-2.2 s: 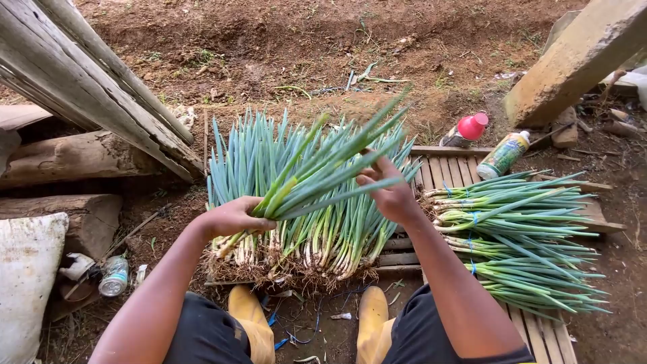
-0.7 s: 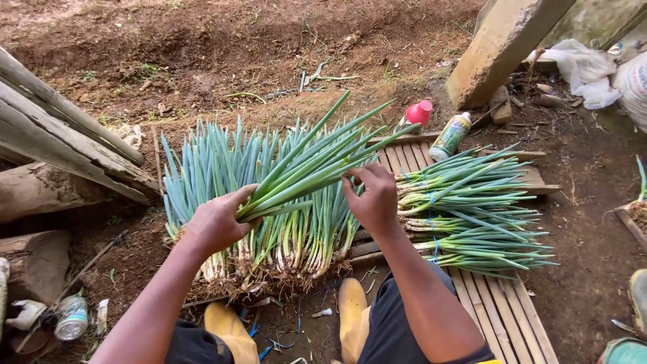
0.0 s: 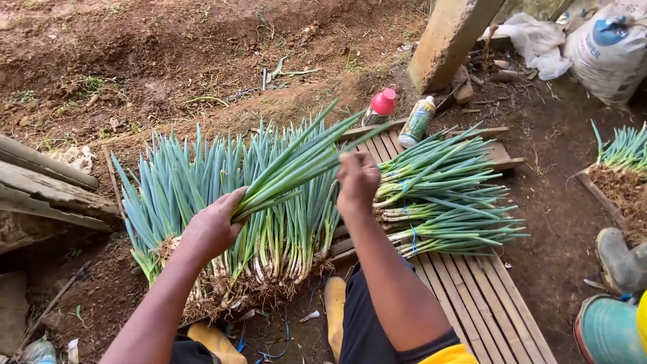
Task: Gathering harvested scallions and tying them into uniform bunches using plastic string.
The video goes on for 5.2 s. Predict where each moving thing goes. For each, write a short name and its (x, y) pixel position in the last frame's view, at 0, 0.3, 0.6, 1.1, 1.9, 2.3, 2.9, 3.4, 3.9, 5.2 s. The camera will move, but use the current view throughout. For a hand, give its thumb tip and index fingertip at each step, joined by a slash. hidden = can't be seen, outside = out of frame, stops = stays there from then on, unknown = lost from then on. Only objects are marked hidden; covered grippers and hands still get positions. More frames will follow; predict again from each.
scallion bunch tied with blue string: (278, 177) (266, 157) (284, 133) (374, 129) (472, 192) (486, 244) (456, 210) (438, 199) (438, 197) (445, 202)
left hand: (246, 224)/(248, 193) (261, 204)/(247, 174) (286, 182)/(264, 150) (335, 187)/(318, 128) (401, 222)/(400, 197) (400, 242)/(393, 224) (389, 243)/(379, 225) (381, 233)/(369, 221) (369, 232)/(363, 222) (348, 240)/(344, 231)
right hand: (341, 155)/(348, 159) (351, 174)/(345, 170) (297, 189)/(299, 166) (338, 149)/(336, 156) (444, 203)/(444, 201) (463, 252)/(470, 256) (429, 213)/(440, 228) (422, 203)/(432, 216) (424, 205)/(430, 211) (411, 204)/(420, 218)

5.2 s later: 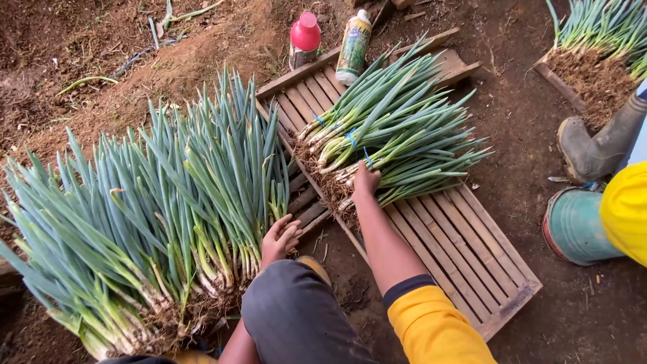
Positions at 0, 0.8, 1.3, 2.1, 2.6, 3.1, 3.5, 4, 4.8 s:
left hand: (294, 227)/(290, 215) (297, 236)/(300, 232) (237, 256)/(235, 250) (146, 342)/(147, 340) (238, 330)/(232, 329) (264, 312)/(250, 306) (254, 315)/(246, 311) (259, 307)/(261, 305) (53, 337)/(66, 327)
right hand: (358, 161)/(373, 171) (366, 227)/(375, 221) (351, 205)/(347, 196) (85, 281)/(89, 277) (123, 250)/(113, 248) (125, 257)/(114, 260) (118, 252)/(117, 250) (130, 247)/(127, 244) outside/(83, 333)

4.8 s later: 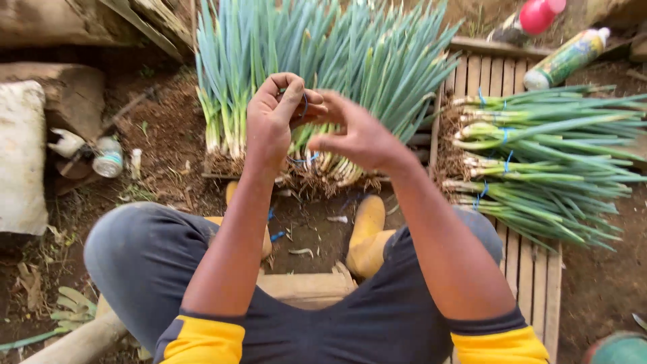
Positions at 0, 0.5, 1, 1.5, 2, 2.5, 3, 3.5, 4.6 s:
blue plastic string: (302, 109) (280, 122) (293, 111) (258, 106) (377, 70) (452, 32) (425, 33) (348, 64) (402, 12)
small handful of loose scallions: hidden hidden hidden hidden hidden (267, 95) (288, 69) outside outside
left hand: (302, 81)/(303, 84) (191, 74)/(200, 74) (186, 88)/(173, 78) (253, 112)/(250, 90) (357, 160)/(368, 157) (279, 146)/(263, 135) (276, 141)/(269, 132) (294, 65)/(302, 88) (313, 69)/(319, 70)
right hand: (292, 146)/(302, 98) (329, 115)/(318, 126) (371, 90)/(361, 94) (300, 129)/(285, 157) (377, 78)/(359, 82) (427, 46)/(413, 47) (410, 71)/(411, 61) (326, 65)/(319, 63) (346, 15)/(336, 22)

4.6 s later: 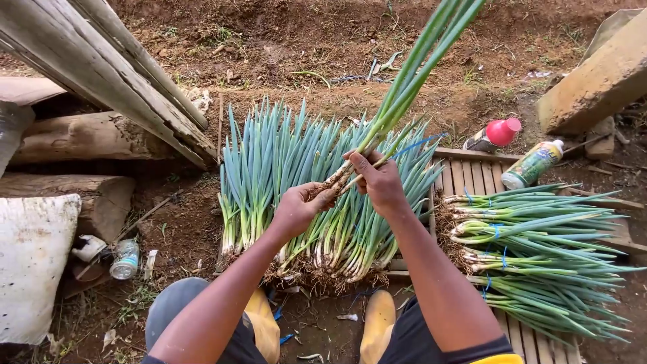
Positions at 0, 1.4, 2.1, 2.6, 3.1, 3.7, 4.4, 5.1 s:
blue plastic string: (399, 153) (412, 166) (414, 171) hidden hidden hidden (438, 158) (433, 160)
small handful of loose scallions: (384, 121) (390, 133) (396, 134) (428, 161) (397, 161) (446, 140) (435, 125) (413, 131)
left hand: (331, 193)/(335, 192) (349, 236)/(351, 232) (349, 230)/(350, 220) (329, 208)/(327, 205) (343, 218)/(342, 216) (341, 241)/(338, 245) (92, 297)/(65, 321) (361, 222)/(357, 221)
right hand: (356, 154)/(348, 158) (373, 170)/(360, 174) (368, 171)/(359, 177) (375, 175)/(363, 178) (378, 170)/(366, 176) (419, 149)/(412, 155) (399, 156)/(387, 161) (378, 172)/(369, 175)

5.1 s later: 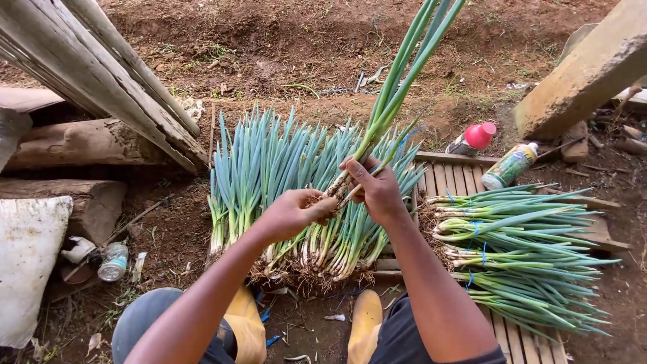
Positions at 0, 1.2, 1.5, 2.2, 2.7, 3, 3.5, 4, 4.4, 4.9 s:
blue plastic string: (399, 150) (399, 158) (390, 161) (431, 150) (406, 156) (387, 165) (389, 164) (395, 172) (381, 176) (380, 170)
small handful of loose scallions: (380, 123) (391, 131) (380, 140) (420, 126) (400, 127) (379, 135) (378, 134) (384, 143) (364, 157) (366, 143)
left hand: (335, 207)/(333, 210) (310, 191)/(309, 177) (302, 197)/(293, 168) (72, 212)/(51, 198) (91, 161)/(93, 167) (323, 219)/(300, 185) (311, 217)/(309, 210) (308, 207)/(308, 196) (300, 208)/(306, 201) (276, 211)/(287, 210)
right hand: (351, 161)/(343, 166) (347, 157)/(337, 161) (353, 160)/(342, 165) (387, 146)/(374, 154) (363, 155)/(353, 162) (342, 168)/(333, 173) (341, 171)/(333, 176) (351, 165)/(339, 170) (343, 173)/(331, 176) (350, 167)/(339, 174)

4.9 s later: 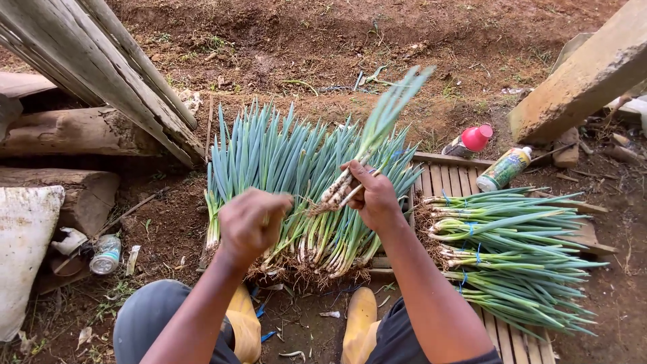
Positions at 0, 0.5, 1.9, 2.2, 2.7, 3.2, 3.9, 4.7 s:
blue plastic string: (384, 167) (371, 161) (363, 163) (332, 186) (311, 174) (302, 177) (347, 168) (299, 180)
small handful of loose scallions: (371, 140) (347, 139) (316, 140) (292, 141) (304, 147) (281, 146) (247, 127) (251, 143)
left hand: (282, 203)/(293, 203) (314, 218)/(319, 211) (316, 204)/(307, 187) (318, 205)/(310, 186) (325, 212)/(318, 192) (314, 199)/(311, 187) (275, 176)/(273, 163) (282, 181)/(286, 176)
right hand: (354, 163)/(343, 170) (322, 184)/(316, 186) (352, 162)/(353, 158) (320, 185)/(321, 183) (313, 176)/(314, 172) (305, 181)/(305, 180) (333, 181)/(327, 172) (293, 183)/(292, 183)

